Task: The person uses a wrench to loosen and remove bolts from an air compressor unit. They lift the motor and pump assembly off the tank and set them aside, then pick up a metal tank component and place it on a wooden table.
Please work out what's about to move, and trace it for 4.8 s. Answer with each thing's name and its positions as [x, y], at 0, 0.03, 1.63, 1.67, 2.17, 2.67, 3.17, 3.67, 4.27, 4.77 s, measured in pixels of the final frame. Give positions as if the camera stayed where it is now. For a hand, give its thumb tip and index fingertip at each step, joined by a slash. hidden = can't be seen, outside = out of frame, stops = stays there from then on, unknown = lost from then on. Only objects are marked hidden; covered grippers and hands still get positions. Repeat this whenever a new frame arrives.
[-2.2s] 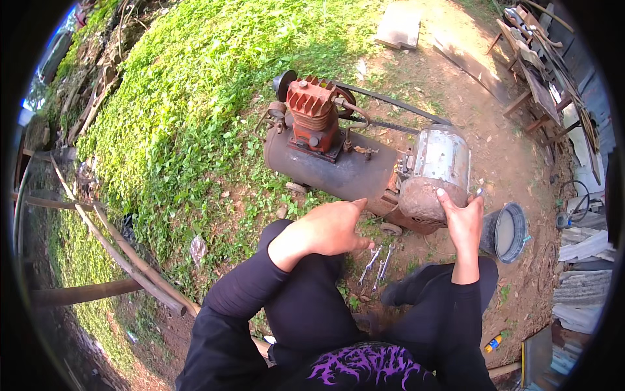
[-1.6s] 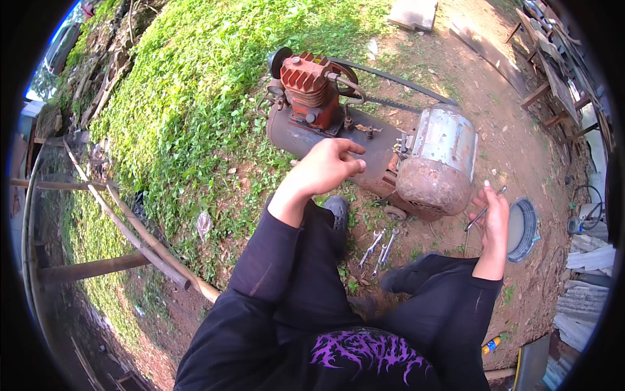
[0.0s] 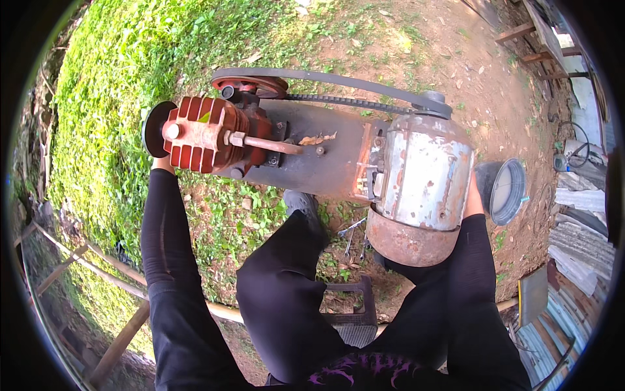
air compressor with red pump and grey motor: [312, 154] [311, 153] [326, 125] [326, 119] [353, 73] [366, 90] [404, 100] [407, 102] [393, 100] [396, 89]
left hand: [172, 111]/[172, 120] [174, 113]/[173, 121] [178, 183]/[190, 198] [178, 180]/[191, 194] [221, 157]/[236, 153] [241, 197]/[263, 199] [314, 220]/[340, 231] [318, 219]/[340, 225] [321, 217]/[336, 221] [323, 188]/[310, 186]
right hand: [458, 151]/[444, 155] [459, 152]/[445, 156] [456, 73]/[450, 83] [456, 67]/[450, 77] [490, 47]/[490, 50] [482, 25]/[484, 26] [499, 19]/[496, 17] [485, 65]/[492, 58] [419, 114]/[440, 97] [412, 128]/[436, 103]

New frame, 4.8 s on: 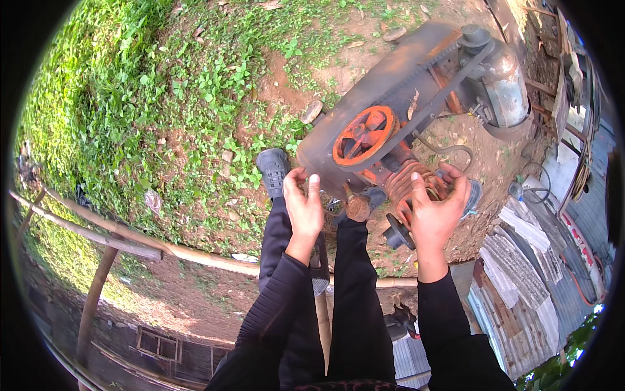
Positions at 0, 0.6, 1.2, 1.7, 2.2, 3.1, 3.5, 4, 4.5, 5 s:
air compressor with red pump and grey motor: [410, 112] [403, 109] [398, 117] stops
silver combination wrench: [333, 196] [333, 196] [333, 196] [333, 196] [331, 196] [318, 197] [317, 76] [378, 144] [388, 146] [370, 131]
left hand: [319, 179]/[307, 172] [303, 222]/[298, 203] [266, 271]/[269, 263] [222, 274]/[231, 269] [231, 280]/[235, 275] [319, 202]/[328, 169] [317, 74]/[295, 75] [365, 135]/[357, 132] [380, 135]/[365, 122] [375, 132]/[356, 121]
right hand: [418, 176]/[444, 166] [409, 173]/[429, 165] [415, 165]/[443, 155] [371, 230]/[370, 228] [325, 182]/[325, 182] [321, 211]/[316, 207] [380, 182]/[397, 163] [439, 160]/[440, 149] [446, 174]/[446, 154] [377, 150]/[390, 150]

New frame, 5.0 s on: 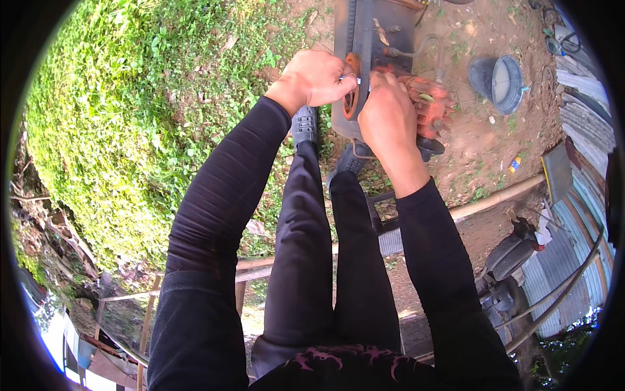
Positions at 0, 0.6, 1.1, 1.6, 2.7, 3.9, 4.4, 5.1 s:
silver combination wrench: [352, 80] [365, 83] [377, 85] [366, 84] [360, 101] [340, 126] [339, 126] [348, 130]
left hand: [354, 79]/[340, 80] [378, 71]/[348, 90] [374, 78]/[346, 90] [351, 86]/[350, 76] [362, 93]/[339, 102] [350, 135]/[325, 125] [351, 133]/[319, 123] [361, 85]/[340, 76]
right hand: [362, 92]/[374, 84] [377, 83]/[382, 89] [388, 73]/[394, 72] [388, 82]/[390, 81] [366, 109]/[370, 117] [353, 133]/[359, 131] [353, 137]/[356, 139] [358, 135]/[353, 129]

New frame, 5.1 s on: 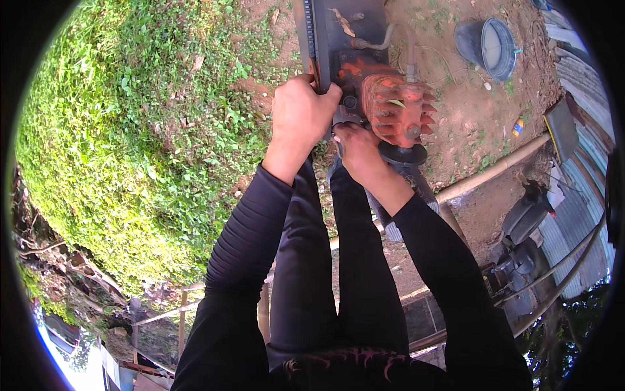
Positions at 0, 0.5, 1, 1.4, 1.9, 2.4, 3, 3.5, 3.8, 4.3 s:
black rubber drive belt: [317, 41] [309, 49] [306, 47] outside outside outside outside outside outside [148, 121]
silver combination wrench: [332, 135] [315, 132] [321, 134] [326, 144] [358, 190] [329, 182] [287, 11] outside [82, 118] [122, 144]
left hand: [332, 91]/[309, 84] [316, 94]/[305, 105] [310, 99]/[291, 83] [319, 131]/[312, 118] [355, 198]/[343, 200] [342, 179]/[350, 192] [293, 17]/[307, 17] outside [92, 106]/[122, 79] [128, 137]/[135, 131]
right hand: [342, 139]/[337, 134] [335, 141]/[333, 140] [333, 153]/[335, 151] [336, 156]/[340, 158] [389, 173]/[398, 155] [375, 99]/[429, 74] [388, 107]/[426, 87] [384, 113]/[427, 91] [381, 111]/[422, 89] [383, 107]/[426, 88]

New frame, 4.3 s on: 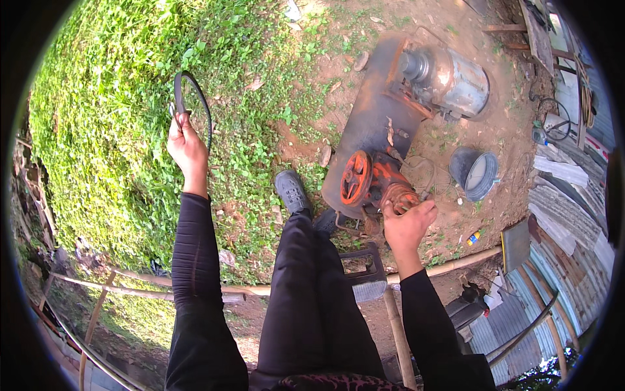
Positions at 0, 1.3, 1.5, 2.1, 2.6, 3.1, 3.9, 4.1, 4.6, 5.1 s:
air compressor with red pump and grey motor: [391, 129] [391, 129] [391, 129] [391, 129] [391, 129] [391, 129] [390, 145] [387, 141] [386, 137] [351, 96]
black rubber drive belt: [193, 108] [219, 84] stops
silver combination wrench: [176, 117] [327, 270] [328, 273] [327, 273] [326, 263] [326, 255] [329, 229] [323, 228] [314, 219] [210, 114]
left hand: [187, 116]/[193, 114] [335, 268]/[334, 279] [337, 273]/[335, 282] [337, 273]/[335, 282] [337, 267]/[334, 275] [337, 256]/[333, 265] [334, 223]/[346, 222] [326, 223]/[335, 217] [318, 212]/[330, 217] [220, 112]/[228, 119]
right hand: [392, 204]/[424, 201] [403, 193]/[436, 191] [401, 191]/[441, 181] [396, 196]/[442, 186] [432, 187]/[421, 184] [429, 184]/[420, 182] [426, 182]/[420, 184] [430, 180]/[421, 181] [427, 175]/[414, 180] [350, 87]/[335, 94]

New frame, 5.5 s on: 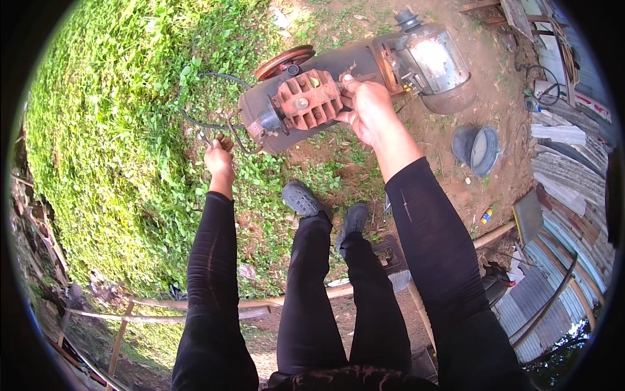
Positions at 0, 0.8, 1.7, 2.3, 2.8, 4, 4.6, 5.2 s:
air compressor with red pump and grey motor: [342, 83] [362, 102] stops
silver combination wrench: [207, 140] [237, 116] [238, 115] [234, 110] [231, 108] [226, 110] [218, 113] [219, 118]
left hand: [213, 138]/[222, 135] [250, 105]/[252, 99] [247, 101]/[253, 102] [238, 102]/[242, 99] [237, 100]/[242, 96] [232, 102]/[235, 101] [227, 105]/[231, 103] [227, 107]/[231, 107]
right hand: [344, 74]/[332, 80] [348, 74]/[343, 68] [344, 78]/[340, 64] [339, 78]/[335, 68] [343, 79]/[337, 61] [336, 75]/[331, 68] stops

